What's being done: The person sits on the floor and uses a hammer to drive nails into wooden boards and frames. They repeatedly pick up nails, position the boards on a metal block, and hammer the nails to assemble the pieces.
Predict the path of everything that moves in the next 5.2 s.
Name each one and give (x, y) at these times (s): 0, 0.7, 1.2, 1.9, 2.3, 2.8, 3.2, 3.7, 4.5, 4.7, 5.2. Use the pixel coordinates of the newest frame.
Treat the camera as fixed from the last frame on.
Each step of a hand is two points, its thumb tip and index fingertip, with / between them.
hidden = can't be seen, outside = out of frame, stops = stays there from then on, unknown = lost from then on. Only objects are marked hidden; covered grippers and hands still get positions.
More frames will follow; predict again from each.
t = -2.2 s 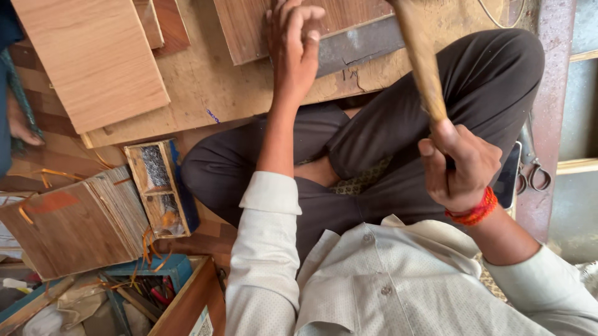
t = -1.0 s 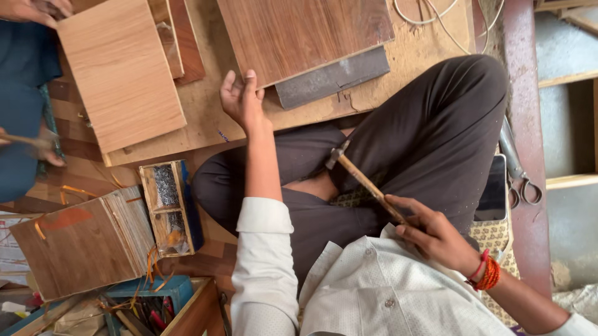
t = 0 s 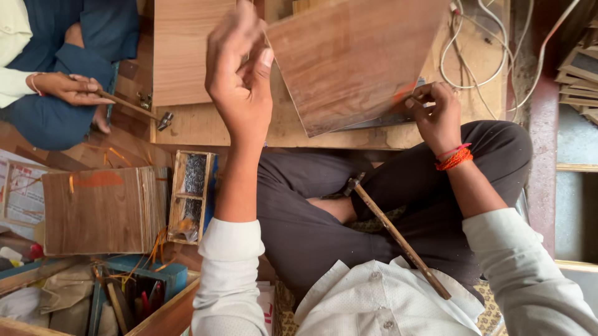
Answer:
wooden-handled hammer: (396, 235) (396, 235) (396, 235) (396, 235) (396, 235) (406, 196) (421, 130) (452, 131) (423, 132) (442, 133) (441, 134)
brown wooden board with orange mark: (353, 56) (347, 68) (343, 71) (345, 73) (340, 66) (339, 71) (338, 72) (339, 72) (339, 67) (340, 65) (347, 68)
left hand: (274, 50)/(251, 22) (196, 193)/(197, 181) (194, 184)/(191, 182) (227, 146)/(223, 141) (391, 89)/(389, 84) (391, 97)/(387, 92) (393, 97)/(387, 94) (391, 103)/(390, 85) (389, 105)/(388, 60) (394, 103)/(390, 62) (362, 130)/(373, 98)
right hand: (409, 103)/(417, 96) (397, 110)/(398, 92) (392, 107)/(390, 98) (393, 107)/(391, 99) (401, 120)/(394, 105) (416, 226)/(423, 185) (433, 174)/(439, 140) (441, 166)/(457, 142) (428, 178)/(431, 142) (439, 178)/(452, 146) (439, 178)/(456, 148)

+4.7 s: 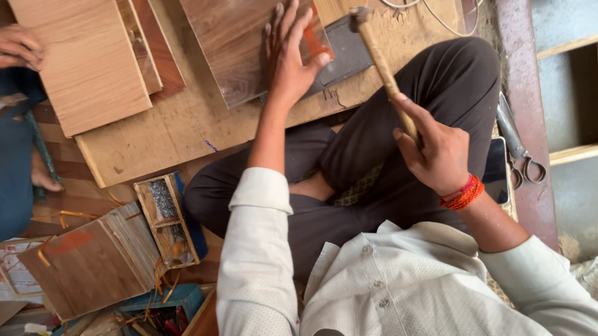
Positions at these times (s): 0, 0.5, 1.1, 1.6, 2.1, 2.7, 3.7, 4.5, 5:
wooden-handled hammer: (389, 78) (390, 78) (383, 80) (382, 82) (381, 82) (379, 78) (326, 102) (331, 91) (330, 97)
brown wooden board with orange mark: (250, 33) (255, 38) (246, 46) (258, 42) (254, 55) (254, 55) (265, 54) stops
left hand: (332, 53)/(308, 6) (306, 99)/(301, 61) (275, 105)/(258, 100) (235, 106)/(226, 87) (160, 184)/(155, 185) (161, 200)/(161, 198) (284, 72)/(274, 73) (278, 73)/(276, 70) (273, 78)/(268, 53)
right hand: (398, 133)/(400, 96) (399, 132)/(407, 95) (393, 131)/(396, 97) (392, 132)/(396, 97) (389, 132)/(394, 97) (386, 130)/(388, 95) (361, 146)/(345, 118) (357, 141)/(349, 115) (364, 141)/(349, 120)

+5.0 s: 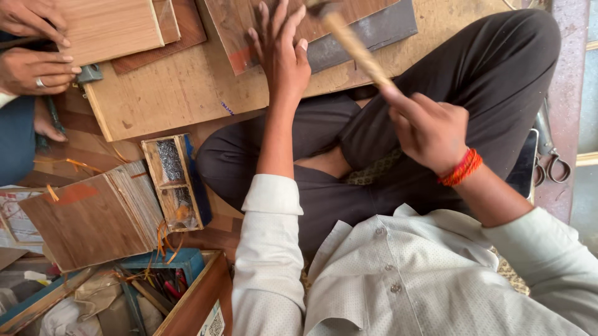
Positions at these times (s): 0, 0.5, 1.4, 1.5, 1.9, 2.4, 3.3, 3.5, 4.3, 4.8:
wooden-handled hammer: (368, 63) (352, 66) (426, 42) (427, 47) (427, 61) (428, 61) (424, 55) (433, 45) (451, 65) (421, 63)
brown wooden board with orange mark: (299, 11) (300, 8) (291, 14) (291, 14) (291, 14) (291, 14) (283, 9) (286, 3) (284, 9) outside
left hand: (303, 39)/(302, 9) (301, 39)/(299, 22) (178, 148)/(175, 144) (178, 163)/(176, 156) (177, 166)/(175, 164) (165, 160)/(162, 156) (373, 14)/(363, 9) (375, 14)/(364, 14) (357, 21)/outside (353, 20)/outside
right hand: (400, 114)/(392, 88) (391, 113)/(380, 82) (425, 105)/(440, 57) (424, 108)/(438, 61) (435, 119)/(438, 77) (438, 117)/(438, 77) (443, 112)/(442, 76) (448, 110)/(452, 75) (449, 112)/(456, 90) (441, 124)/(433, 86)

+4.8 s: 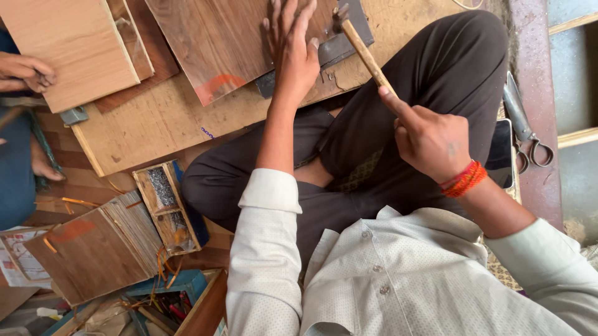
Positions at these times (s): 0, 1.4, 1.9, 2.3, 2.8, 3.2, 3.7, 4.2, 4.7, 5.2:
wooden-handled hammer: (376, 73) (416, 47) (395, 60) (390, 64) (345, 84) (333, 80) (331, 81) (354, 104) (337, 92) (359, 182)
brown wooden board with orange mark: (238, 28) (256, 39) (256, 39) (256, 39) (264, 39) (264, 36) (263, 36) (264, 44) (260, 36) (231, 13)
left hand: (312, 37)/(310, 2) (201, 128)/(200, 115) (172, 196)/(170, 190) (179, 140)/(172, 132) (290, 56)/(283, 57) (293, 58)/(284, 60) (284, 68)/(278, 39) (285, 68)/(277, 40) (283, 68)/(263, 33) (273, 68)/(278, 60)
right hand: (404, 128)/(389, 94) (422, 111)/(433, 71) (411, 115)/(416, 83) (405, 121)/(410, 89) (378, 133)/(368, 105) (371, 129)/(358, 100) (372, 131)/(359, 111) (369, 132)/(360, 120) (375, 139)/(354, 110) (385, 214)/(375, 182)

